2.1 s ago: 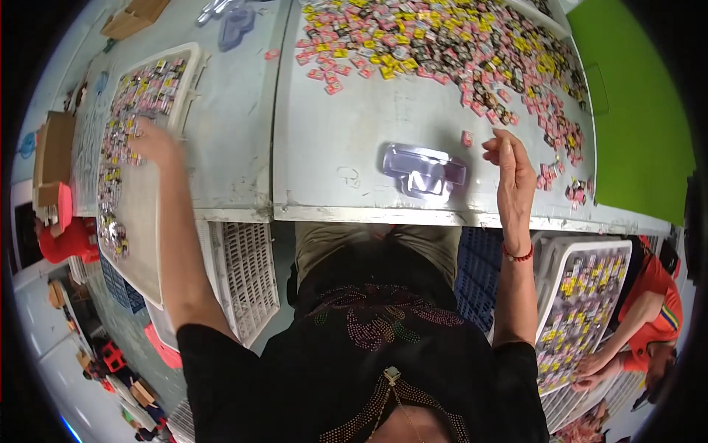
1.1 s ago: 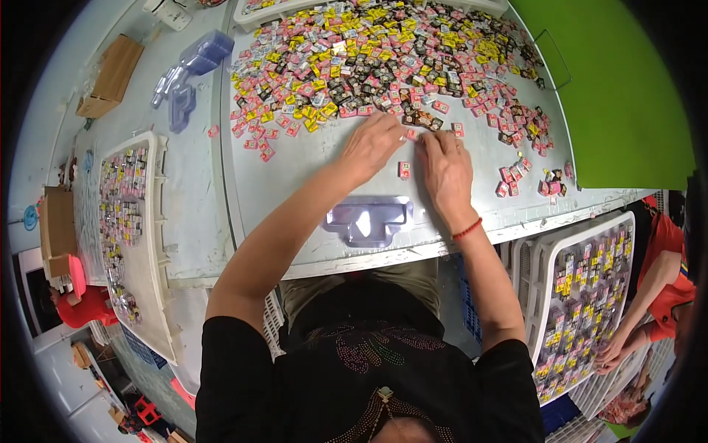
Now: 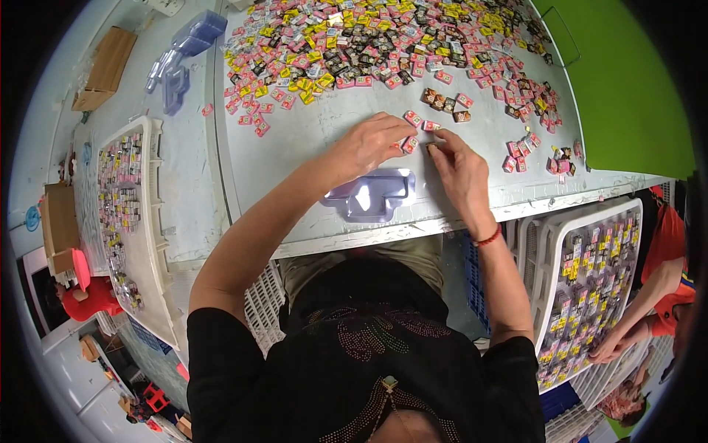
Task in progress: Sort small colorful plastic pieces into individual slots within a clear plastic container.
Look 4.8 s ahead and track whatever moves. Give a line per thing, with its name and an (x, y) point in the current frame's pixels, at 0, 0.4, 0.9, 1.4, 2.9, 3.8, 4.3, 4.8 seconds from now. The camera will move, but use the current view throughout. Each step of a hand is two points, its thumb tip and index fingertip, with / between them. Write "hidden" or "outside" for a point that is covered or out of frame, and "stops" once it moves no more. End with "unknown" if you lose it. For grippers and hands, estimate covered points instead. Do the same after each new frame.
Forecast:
pale blue plastic piece: hidden hidden hidden hidden hidden (309, 131) (363, 142) (379, 143)
yellow plastic piece: hidden hidden hidden (317, 127) hidden (390, 143) stops
yellow plastic piece: hidden hidden hidden (331, 107) (347, 101) (347, 101) (347, 101) (435, 152)
black plastic piece: hidden hidden hidden hidden hidden (338, 83) (413, 115) (443, 155)
left hand: (402, 153)/(415, 132) (409, 155)/(416, 137) (321, 112)/(319, 101) (318, 136)/(313, 123) (308, 73)/(308, 57) (314, 139)/(311, 121) (362, 150)/(363, 134) (380, 156)/(385, 135)
right hand: (433, 148)/(434, 133) (425, 145)/(429, 140) (334, 96)/(329, 85) (335, 111)/(333, 98) (348, 81)/(345, 69) (343, 88)/(336, 77) (413, 113)/(413, 98) (442, 167)/(446, 143)

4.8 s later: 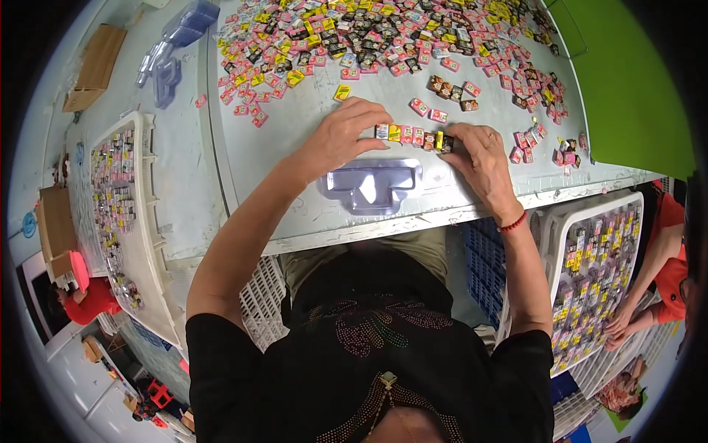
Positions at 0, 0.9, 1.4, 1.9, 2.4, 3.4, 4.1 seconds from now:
yellow plastic piece: (394, 133) (390, 135) (390, 133) (392, 134) (368, 156) (351, 179) hidden
pink plastic piece: (406, 134) (402, 135) (404, 135) (404, 134) (382, 155) (360, 175) hidden
pink plastic piece: (418, 136) (414, 137) (416, 138) (416, 137) (395, 156) (372, 174) (374, 178)
brown plastic piece: (429, 141) (426, 141) (427, 141) (426, 141) (407, 161) (384, 173) hidden
yellow plastic piece: (439, 141) (439, 140) (438, 143) (436, 144) (419, 163) (396, 170) hidden
left hand: (382, 146)/(387, 124) (397, 152)/(405, 122) (380, 148)/(388, 121) (386, 146)/(396, 124) (368, 169)/(376, 146) (347, 197)/(347, 176) (370, 215)/(371, 167)
right hand: (447, 157)/(451, 132) (453, 159)/(459, 130) (443, 155)/(443, 127) (438, 155)/(437, 128) (422, 172)/(416, 149) (378, 219)/(401, 170) (369, 223)/(385, 174)

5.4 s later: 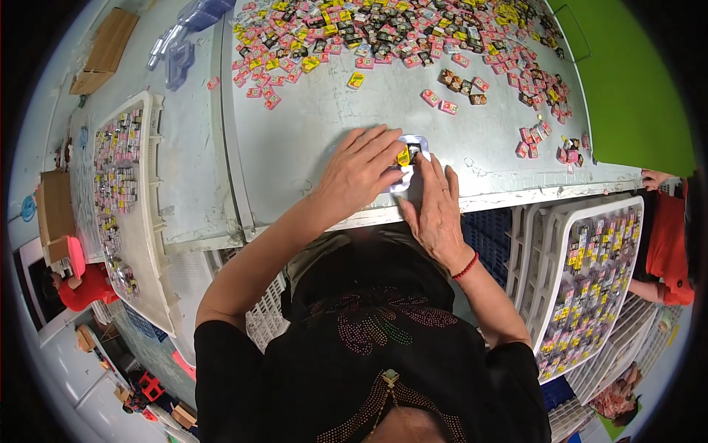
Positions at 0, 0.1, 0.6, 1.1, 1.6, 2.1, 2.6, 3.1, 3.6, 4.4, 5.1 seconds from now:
left hand: (397, 176)/(403, 144) (396, 167)/(403, 143) (399, 168)/(404, 145) (396, 165)/(404, 150) (388, 179)/(402, 153) (385, 193)/(391, 138) (464, 148)/(486, 118) (437, 123)/(450, 95) (466, 121)/(474, 110) (445, 119)/(454, 108) (405, 96)/(411, 86)
right hand: (401, 202)/(419, 158) (404, 201)/(421, 158) (404, 199)/(417, 160) (402, 199)/(416, 162) (397, 200)/(412, 162) (416, 194)/(440, 155) (503, 117)/(528, 106) (491, 115)/(516, 98) (510, 119)/(520, 106) (528, 64)/(544, 68) (490, 94)/(489, 83)

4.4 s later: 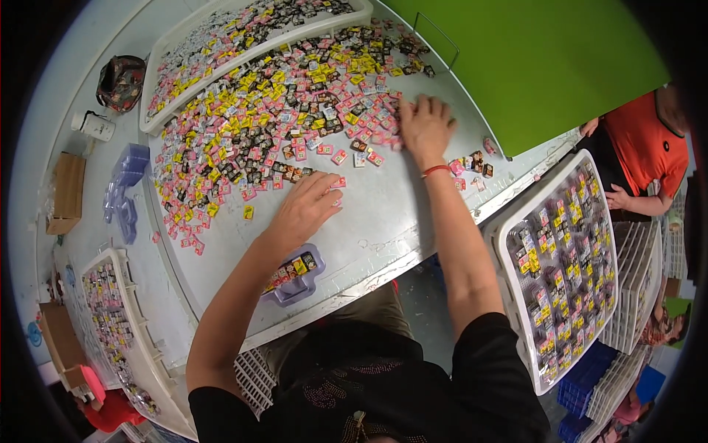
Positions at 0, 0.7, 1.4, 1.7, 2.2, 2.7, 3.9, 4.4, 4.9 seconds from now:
white plastic piece: hidden (315, 196) (315, 196) (319, 200) (318, 200) (326, 200) (296, 280) stops
brown plastic piece: hidden hidden (335, 207) (337, 204) (338, 204) (340, 205) (302, 278) stops
pink plastic piece: hidden (307, 230) (307, 230) (307, 230) (307, 230) hidden (292, 286) (297, 282) (301, 279)
left hand: (335, 209)/(338, 196) (295, 204)/(295, 193) (304, 211)/(305, 193) (317, 206)/(318, 195) (321, 207)/(314, 192) (327, 208)/(324, 192) (296, 296)/(294, 286) (297, 294)/(295, 286) (299, 290)/(297, 282)
right hand: (401, 104)/(421, 95) (360, 168)/(359, 155) (344, 206)/(342, 195) (340, 207)/(341, 196) (349, 194)/(342, 175) (346, 209)/(340, 193) (316, 283)/(308, 278) stops

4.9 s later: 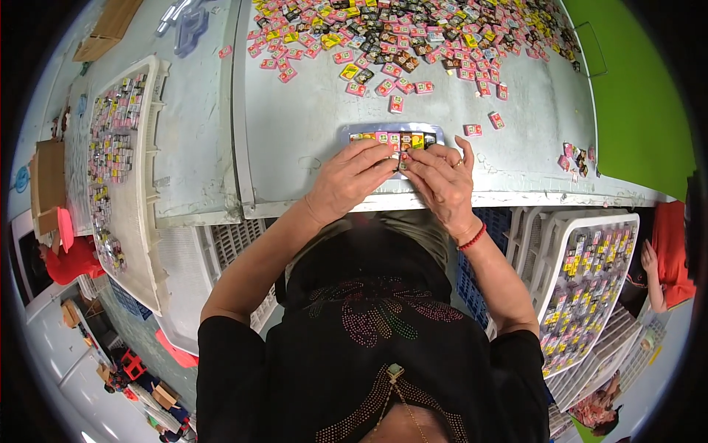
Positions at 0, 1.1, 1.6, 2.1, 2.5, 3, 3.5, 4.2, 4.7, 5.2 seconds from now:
clear plastic blister tray: (392, 148) (393, 148) (393, 148) (392, 147) (393, 147) (396, 143) (226, 142) (205, 144) stops
yellow plastic piece: hidden hidden hidden hidden hidden hidden hidden (353, 84) (341, 102) (358, 82)
left hand: (382, 172)/(390, 162) (403, 198)/(409, 143) (349, 157)/(338, 126) (352, 138)/(351, 119) (352, 126)/(349, 122) (354, 116)/(352, 114) (189, 138)/(196, 136) (347, 92)/(354, 75) (340, 111)/(339, 97) (365, 90)/(369, 71)
right hand: (407, 173)/(409, 162) (411, 177)/(424, 138) (435, 159)/(450, 128) (434, 147)/(441, 125) (434, 141)/(440, 134) (440, 128)/(445, 129) (363, 101)/(367, 94) (372, 92)/(372, 77) (404, 83)/(403, 73) (391, 99)/(392, 84)

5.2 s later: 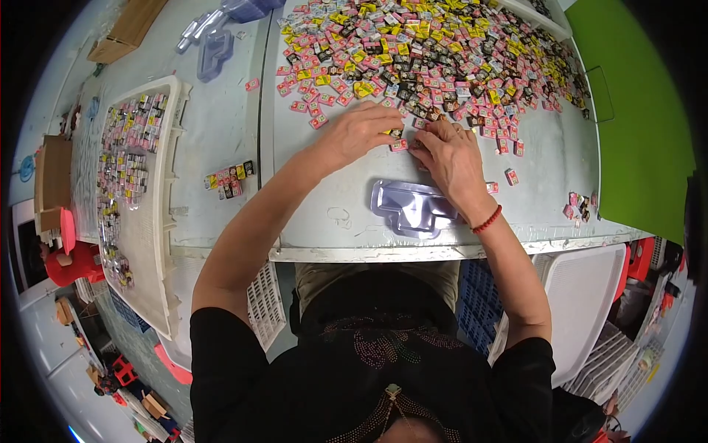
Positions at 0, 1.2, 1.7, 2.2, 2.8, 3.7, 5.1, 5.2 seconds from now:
yellow plastic piece: (386, 132) hidden hidden (364, 152) (374, 153) stops
black plastic piece: (396, 133) (374, 147) (375, 148) (376, 149) (385, 152) stops
brown plastic piece: hidden hidden hidden hidden hidden (441, 111) (451, 160) (453, 160)
left hand: (393, 141)/(399, 122) (377, 155)/(384, 138) (404, 160)/(412, 139) (376, 166)/(386, 128) (381, 167)/(393, 139) (402, 82)/(400, 71) (357, 114)/(361, 105) (364, 83)/(363, 76)
right hand: (417, 152)/(419, 137) (446, 148)/(442, 141) (436, 174)/(437, 150) (430, 162)/(435, 140) (409, 162)/(406, 138) (450, 118)/(450, 113) (454, 159)/(456, 150) (455, 158)/(457, 151)

